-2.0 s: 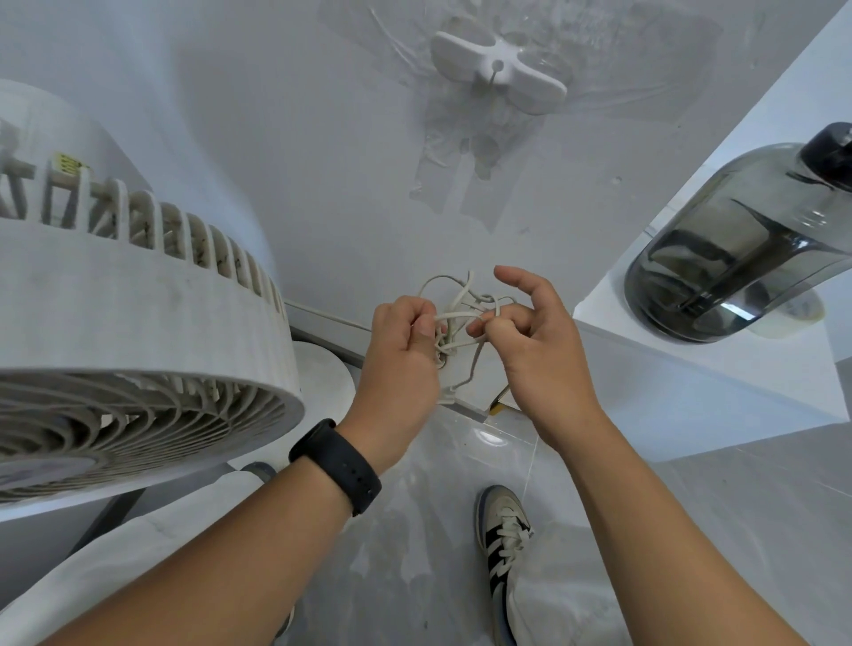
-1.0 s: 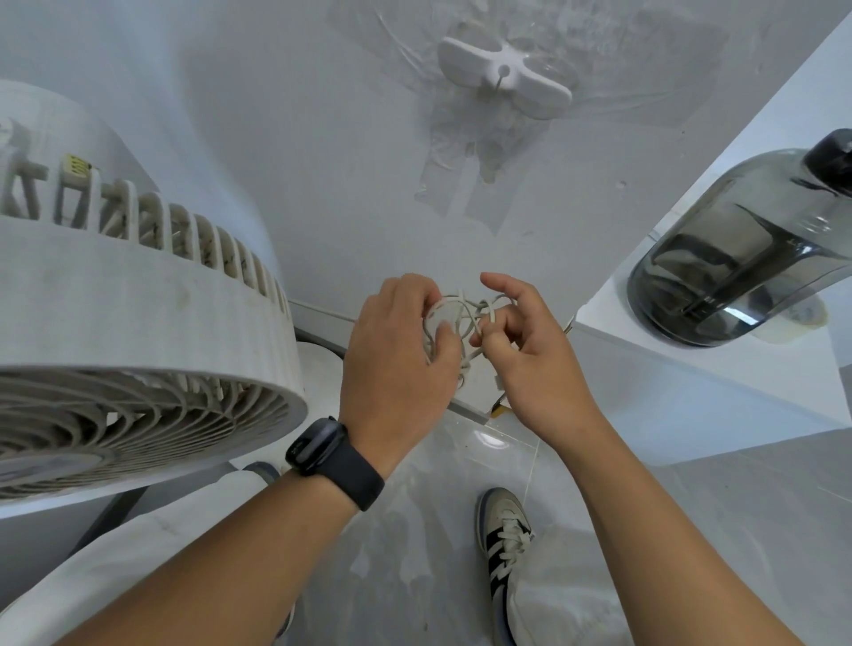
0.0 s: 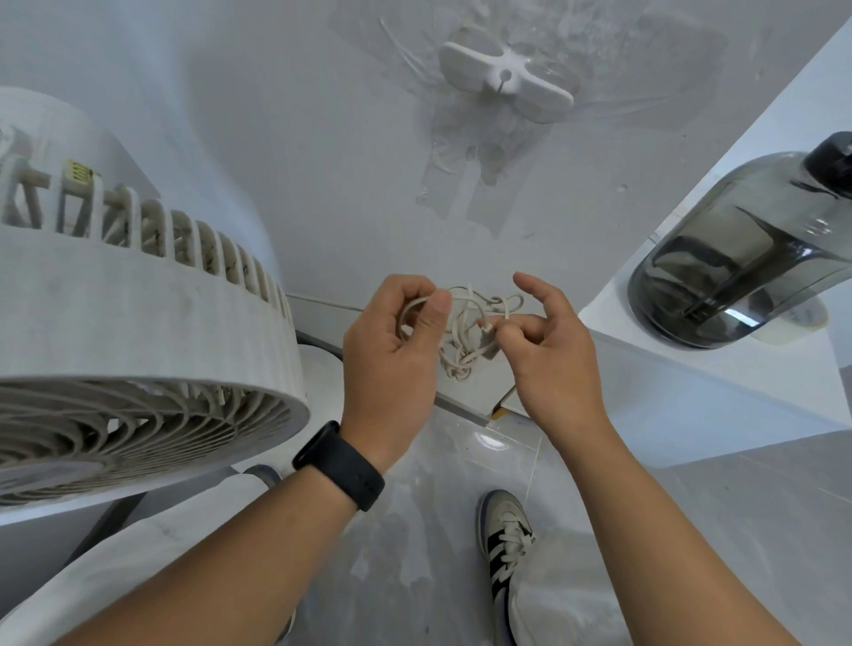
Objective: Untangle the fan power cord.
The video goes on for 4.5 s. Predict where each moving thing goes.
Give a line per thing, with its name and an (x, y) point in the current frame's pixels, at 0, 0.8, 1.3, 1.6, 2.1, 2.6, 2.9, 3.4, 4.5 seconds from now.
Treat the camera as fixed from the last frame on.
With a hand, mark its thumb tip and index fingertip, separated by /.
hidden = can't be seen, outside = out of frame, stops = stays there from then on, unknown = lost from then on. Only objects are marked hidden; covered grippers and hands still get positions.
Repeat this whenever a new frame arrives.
white fan power cord: (462, 330) (477, 328) (479, 340) (465, 339) (459, 324) (466, 314) (464, 322) (449, 334) (468, 323)
left hand: (439, 292)/(439, 306) (477, 331)/(481, 327) (465, 344)/(477, 340) (472, 344)/(442, 309) (474, 339)/(455, 327) (445, 310)/(449, 320) (450, 313)/(446, 311) (472, 333)/(455, 320) (457, 313)/(461, 322)
right hand: (507, 324)/(514, 271) (487, 313)/(474, 324) (485, 315)/(473, 320) (523, 300)/(503, 313) (529, 297)/(513, 320) (509, 304)/(523, 304) (504, 306)/(506, 350) (476, 326)/(475, 347) (499, 300)/(478, 334)

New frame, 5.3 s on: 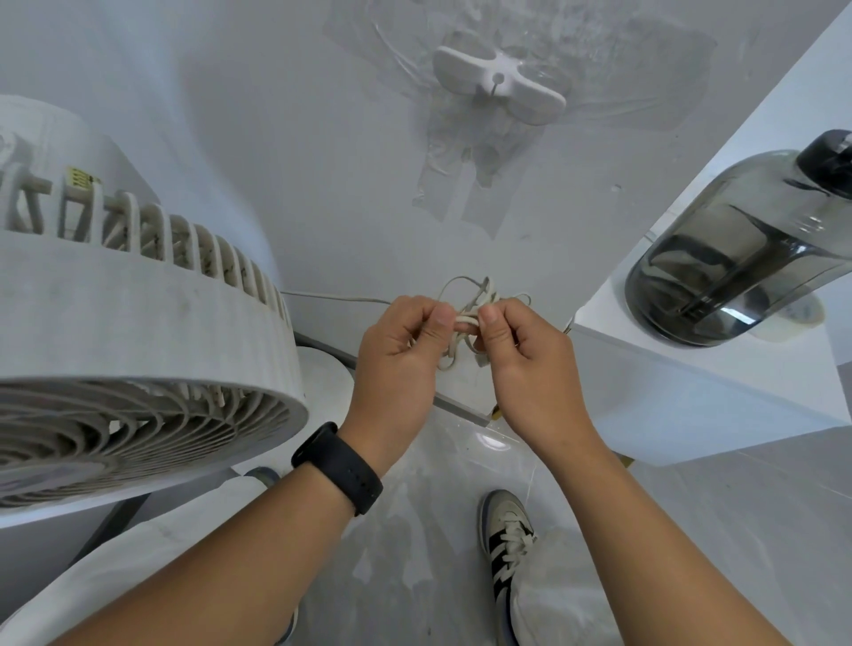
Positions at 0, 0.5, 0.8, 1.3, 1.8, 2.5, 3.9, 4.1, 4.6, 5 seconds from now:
white fan power cord: (467, 324) (476, 327) (475, 330) (474, 347) (466, 313) (480, 344) (476, 336) (476, 329) (474, 361) (467, 368)
left hand: (444, 307)/(461, 327) (467, 328)/(458, 359) (464, 319)/(484, 349) (433, 302)/(471, 326) (455, 317)/(476, 336) (480, 355)/(485, 354) (458, 324)/(454, 327) (462, 328)/(457, 330) (467, 335)/(465, 342) (455, 332)/(473, 341)
right hand: (488, 305)/(474, 337) (496, 312)/(487, 348) (490, 313)/(480, 340) (501, 325)/(492, 356) (484, 318)/(455, 320) (493, 315)/(475, 326) (507, 302)/(498, 308) (497, 311)/(488, 317) (485, 343)/(474, 355) (468, 338)/(479, 353)

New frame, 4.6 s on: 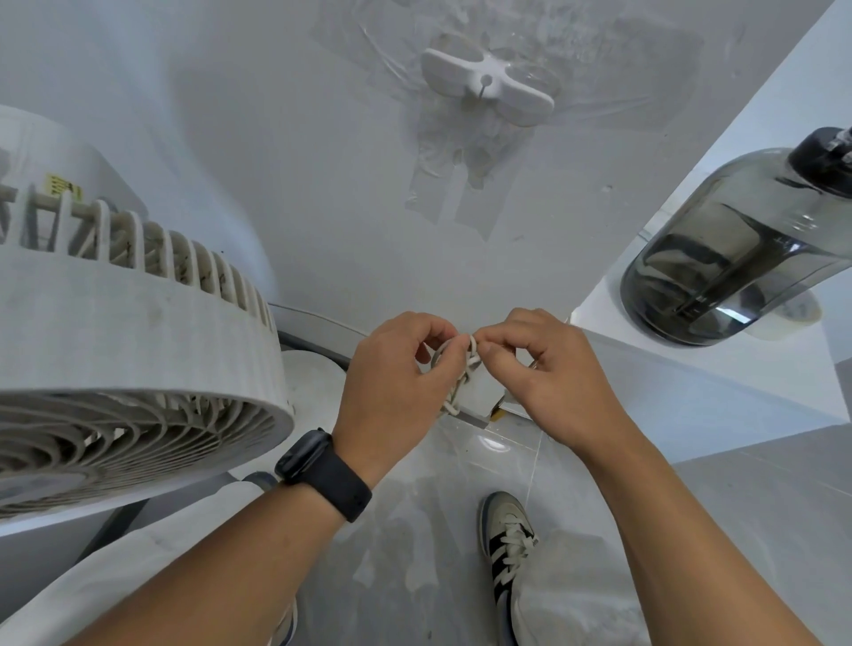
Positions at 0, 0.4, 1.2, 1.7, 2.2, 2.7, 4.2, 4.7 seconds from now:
white fan power cord: (467, 362) (461, 370) (456, 364) (463, 360) (467, 365) (461, 361) (474, 323) (468, 410)
left hand: (460, 336)/(458, 343) (448, 333)/(466, 343) (427, 331)/(443, 354) (440, 310)/(455, 344) (458, 339)/(460, 369) (425, 314)/(441, 342) (465, 330)/(480, 343) (458, 420)/(465, 449)
right hand: (479, 344)/(468, 357) (462, 339)/(473, 354) (499, 313)/(480, 337) (497, 310)/(475, 328) (483, 322)/(465, 321) (499, 318)/(476, 308) (492, 306)/(474, 315) (492, 381)/(478, 398)

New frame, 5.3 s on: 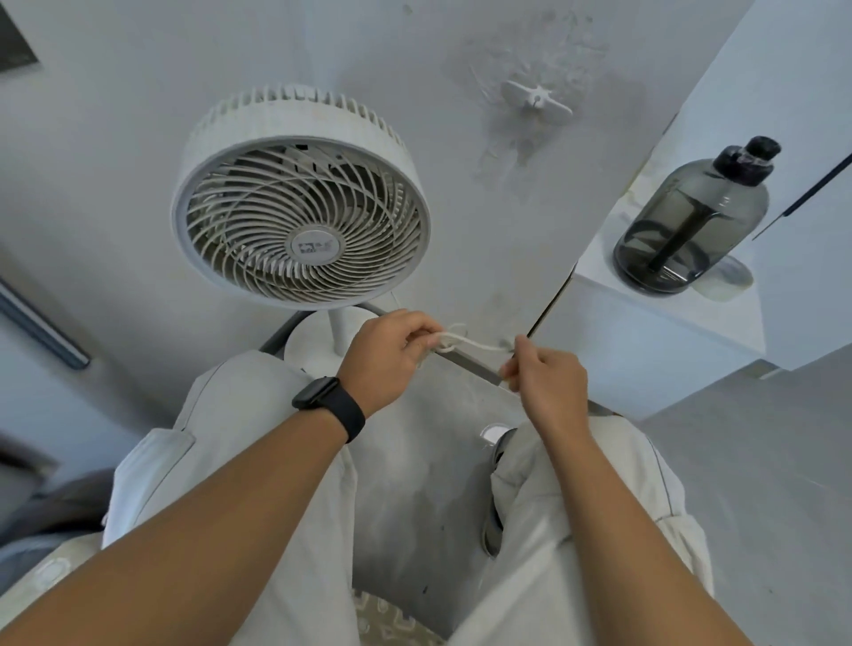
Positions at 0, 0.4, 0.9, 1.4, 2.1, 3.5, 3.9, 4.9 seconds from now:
white fan power cord: (457, 341) (413, 351) (424, 332) (431, 331) (437, 319) (426, 315) stops
left hand: (432, 336)/(442, 334) (421, 349)/(428, 341) (409, 342)/(411, 318) (407, 343)/(416, 299) (408, 338)/(406, 332) (423, 328)/(428, 334) (413, 330)/(423, 341) (412, 333)/(428, 341)
right hand: (523, 339)/(503, 376) (428, 351)/(424, 349) (463, 326)/(448, 325) (465, 340)/(453, 336) (455, 353)/(443, 350) (449, 327)/(440, 321) (429, 338)/(428, 323) (412, 338)/(417, 328)

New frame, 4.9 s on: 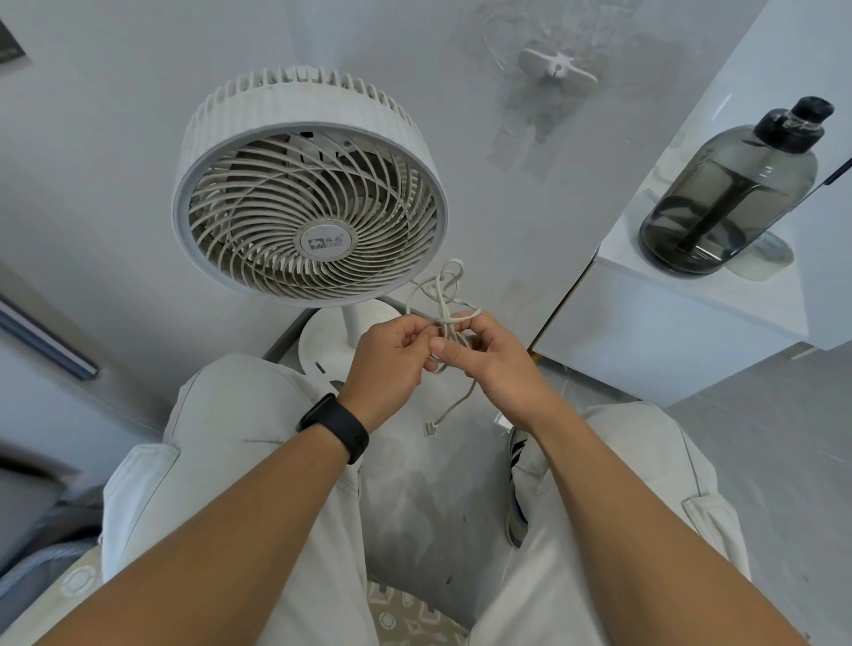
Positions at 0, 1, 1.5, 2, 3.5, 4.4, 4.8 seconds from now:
white fan power cord: (445, 314) (454, 325) (459, 322) (452, 326) (453, 328) (468, 314) (434, 337)
left hand: (430, 329)/(448, 338) (439, 359)/(434, 351) (434, 320)/(442, 338) (442, 327)/(446, 348) (428, 327)/(434, 355) (435, 379)/(426, 401) (430, 371)/(426, 377)
right hand: (431, 336)/(436, 325) (461, 322)/(471, 344) (471, 316)/(459, 331) (462, 323)/(459, 343) (464, 332)/(454, 325) (488, 314)/(484, 315) (481, 318)/(472, 310)

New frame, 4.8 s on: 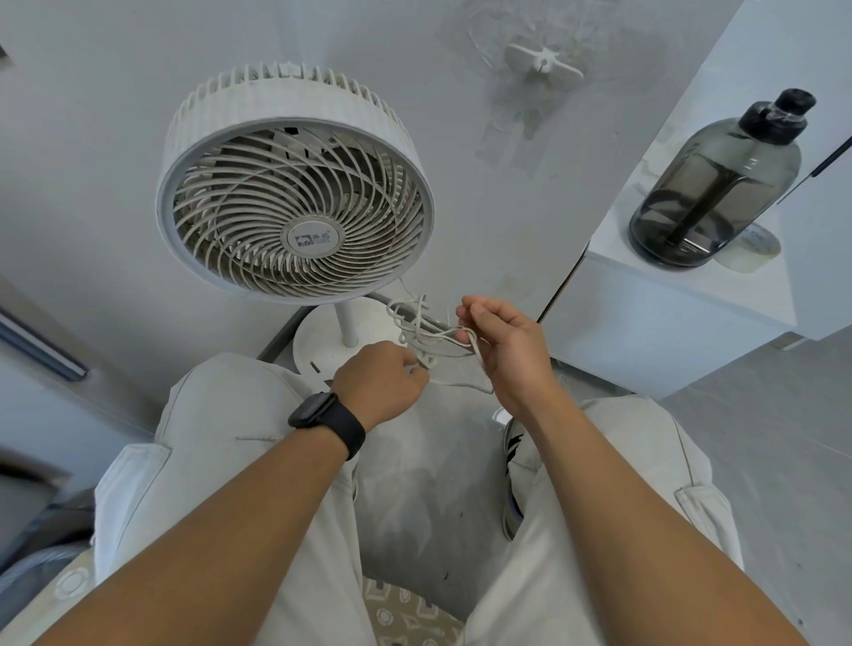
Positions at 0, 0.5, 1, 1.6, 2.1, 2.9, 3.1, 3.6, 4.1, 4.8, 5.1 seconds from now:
white fan power cord: (426, 333) (434, 333) (452, 344) (431, 325) (432, 330) (440, 335) (431, 343) (422, 338) (431, 343) stops
left hand: (422, 367)/(419, 373) (422, 336)/(429, 357) (447, 347)/(448, 338) (417, 318)/(420, 301) (418, 319)/(424, 312) (434, 324)/(430, 324) (416, 319)/(414, 316) (395, 324)/(408, 308) (422, 323)/(427, 332) (430, 340)/(451, 316) (427, 314)/(432, 317)
right hand: (471, 313)/(462, 305) (472, 314)/(455, 305) (468, 347)/(446, 308) (449, 334)/(448, 308) (441, 328)/(439, 316) (446, 321)/(452, 337) (438, 320)/(451, 340) (457, 324)/(444, 334) (446, 329)/(436, 334) (444, 327)/(434, 337) (446, 320)/(443, 328)

